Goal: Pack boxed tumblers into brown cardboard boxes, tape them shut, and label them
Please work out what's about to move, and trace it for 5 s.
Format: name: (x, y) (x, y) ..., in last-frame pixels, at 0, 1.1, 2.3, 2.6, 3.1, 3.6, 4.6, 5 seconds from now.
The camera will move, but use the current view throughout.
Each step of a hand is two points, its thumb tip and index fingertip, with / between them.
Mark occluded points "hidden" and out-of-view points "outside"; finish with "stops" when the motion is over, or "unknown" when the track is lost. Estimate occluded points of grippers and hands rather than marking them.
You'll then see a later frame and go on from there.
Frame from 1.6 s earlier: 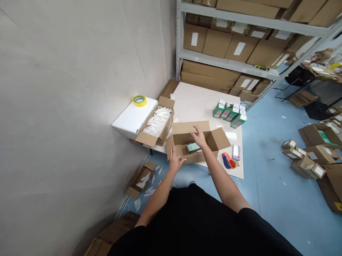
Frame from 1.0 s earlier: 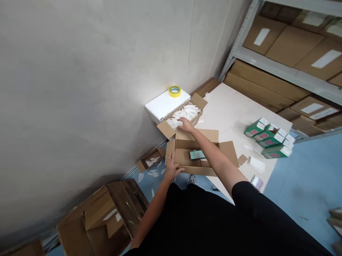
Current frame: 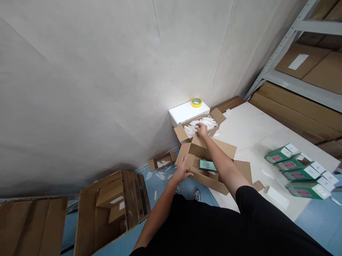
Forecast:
brown cardboard shipping box: (209, 163) (222, 174) (231, 179) (228, 175) (230, 172) (228, 170) (229, 176) (233, 179)
small white packet: (198, 127) (228, 173) (228, 173) (228, 173) (228, 173) (228, 173) hidden hidden
left hand: (192, 175)/(188, 173) (205, 171)/(201, 168) (202, 173)/(210, 160) (192, 171)/(208, 159) (207, 161)/(207, 159) (213, 158)/(215, 145) (218, 181)/(224, 165) (221, 182)/(226, 167)
right hand: (198, 128)/(195, 125) (231, 187)/(233, 180) unknown

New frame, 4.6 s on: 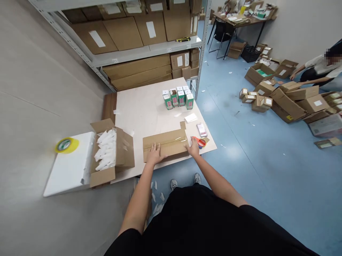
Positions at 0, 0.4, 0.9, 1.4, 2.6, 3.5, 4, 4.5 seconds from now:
brown cardboard shipping box: (166, 146) (169, 144) (171, 142) (171, 143) (168, 145) stops
orange and blue tape dispenser: (200, 142) (198, 140) (198, 141) (193, 131) (175, 138) (171, 139) (167, 140) (168, 140)
left hand: (168, 156)/(159, 145) (170, 154)/(161, 144) (173, 153)/(164, 143) (175, 152)/(166, 142) (170, 132)/(170, 133) (134, 139)/(135, 142) (141, 148)/(142, 152) (151, 148)/(151, 151)
right hand: (184, 145)/(189, 137) (197, 140)/(198, 137) (196, 146)/(197, 143) (192, 138)/(193, 136) (175, 144)/(174, 140) (171, 140)/(173, 139) (165, 139)/(171, 138) (165, 139)/(171, 139)

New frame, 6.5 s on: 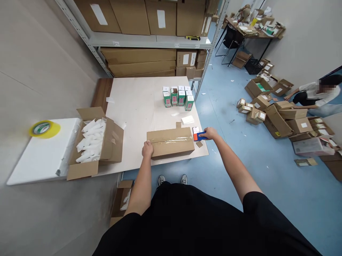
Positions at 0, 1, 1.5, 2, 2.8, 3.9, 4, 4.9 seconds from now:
brown cardboard shipping box: (170, 142) (149, 145) (134, 152) (146, 148) (163, 144) (140, 148) (137, 149) (172, 150)
orange and blue tape dispenser: (199, 136) (165, 138) (133, 141) (133, 142) (192, 137) (145, 139) (144, 141) (173, 146)
left hand: (149, 140)/(149, 143) (127, 146)/(129, 146) (126, 136)/(128, 134) unknown
right hand: (199, 136)/(205, 136) (163, 135)/(171, 137) (130, 140)/(142, 138) (130, 141)/(140, 136) (191, 134)/(198, 135) (144, 138)/(153, 138) (143, 139)/(152, 138) (174, 146)/(181, 144)

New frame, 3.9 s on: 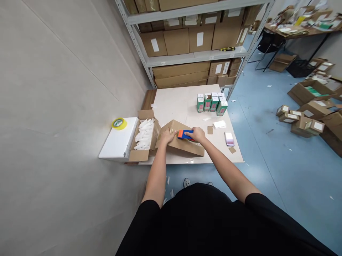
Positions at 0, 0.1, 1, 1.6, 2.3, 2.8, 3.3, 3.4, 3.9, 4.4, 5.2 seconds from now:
brown cardboard shipping box: (183, 140) (181, 140) (207, 148) (206, 147) (194, 143) (195, 142) stops
orange and blue tape dispenser: (185, 134) (185, 135) (208, 144) (248, 148) (213, 137) (180, 136) (195, 134) (199, 134) (229, 138) (218, 146) (226, 151)
right hand: (185, 133)/(192, 134) (185, 134)/(191, 135) (210, 145)/(216, 143) (247, 147)/(253, 147) (212, 135)/(219, 137) (179, 133)/(185, 130) (194, 132)/(201, 129) (198, 132)/(206, 129) (228, 136)/(237, 137) (217, 144)/(222, 144) (219, 141)/(215, 140)

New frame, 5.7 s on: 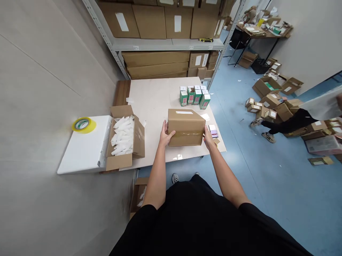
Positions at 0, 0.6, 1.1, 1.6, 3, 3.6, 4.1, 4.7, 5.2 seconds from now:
white adhesive label: (206, 117) (206, 117) (206, 117) (202, 116) (189, 104) (179, 115) (169, 119) (177, 125) (178, 128)
left hand: (174, 130)/(164, 120) (178, 129)/(171, 124) (199, 115)/(196, 112) (198, 114)/(198, 117) (188, 106)/(185, 108) (182, 118)/(179, 120) (172, 122)/(170, 123) (178, 131)/(175, 129) (175, 128)/(173, 128)
right hand: (202, 127)/(199, 127) (202, 126)/(202, 122) (208, 118)/(207, 115) (205, 125)/(203, 124) (203, 111)/(202, 109) (189, 119)/(188, 120) (181, 124)/(181, 125) (185, 116)/(184, 117) (190, 122)/(190, 125)

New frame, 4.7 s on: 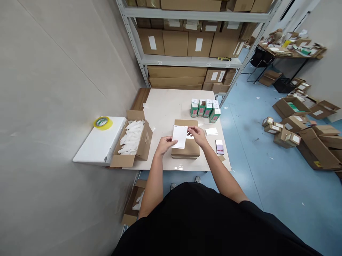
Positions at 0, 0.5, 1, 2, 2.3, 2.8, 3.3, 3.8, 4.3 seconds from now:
white adhesive label: (180, 137) (180, 139) (191, 134) (196, 132) (199, 130) (200, 128) (199, 129) (185, 134) (115, 183)
translucent label backing paper: hidden hidden hidden hidden hidden hidden hidden (194, 133) (145, 164)
left hand: (179, 142)/(177, 140) (177, 138)/(176, 138) (195, 135)/(194, 133) (197, 134)/(198, 131) (198, 134)/(199, 132) (196, 129)/(197, 128) (197, 130)/(197, 135) (181, 134)/(182, 140) (106, 187)/(112, 185)
right hand: (188, 129)/(187, 130) (192, 136)/(193, 138) (194, 133)/(193, 135) (199, 132)/(198, 134) (199, 131)/(197, 133) (203, 131)/(202, 133) (206, 132)/(206, 134) (197, 133)/(199, 135) (146, 161)/(150, 159)

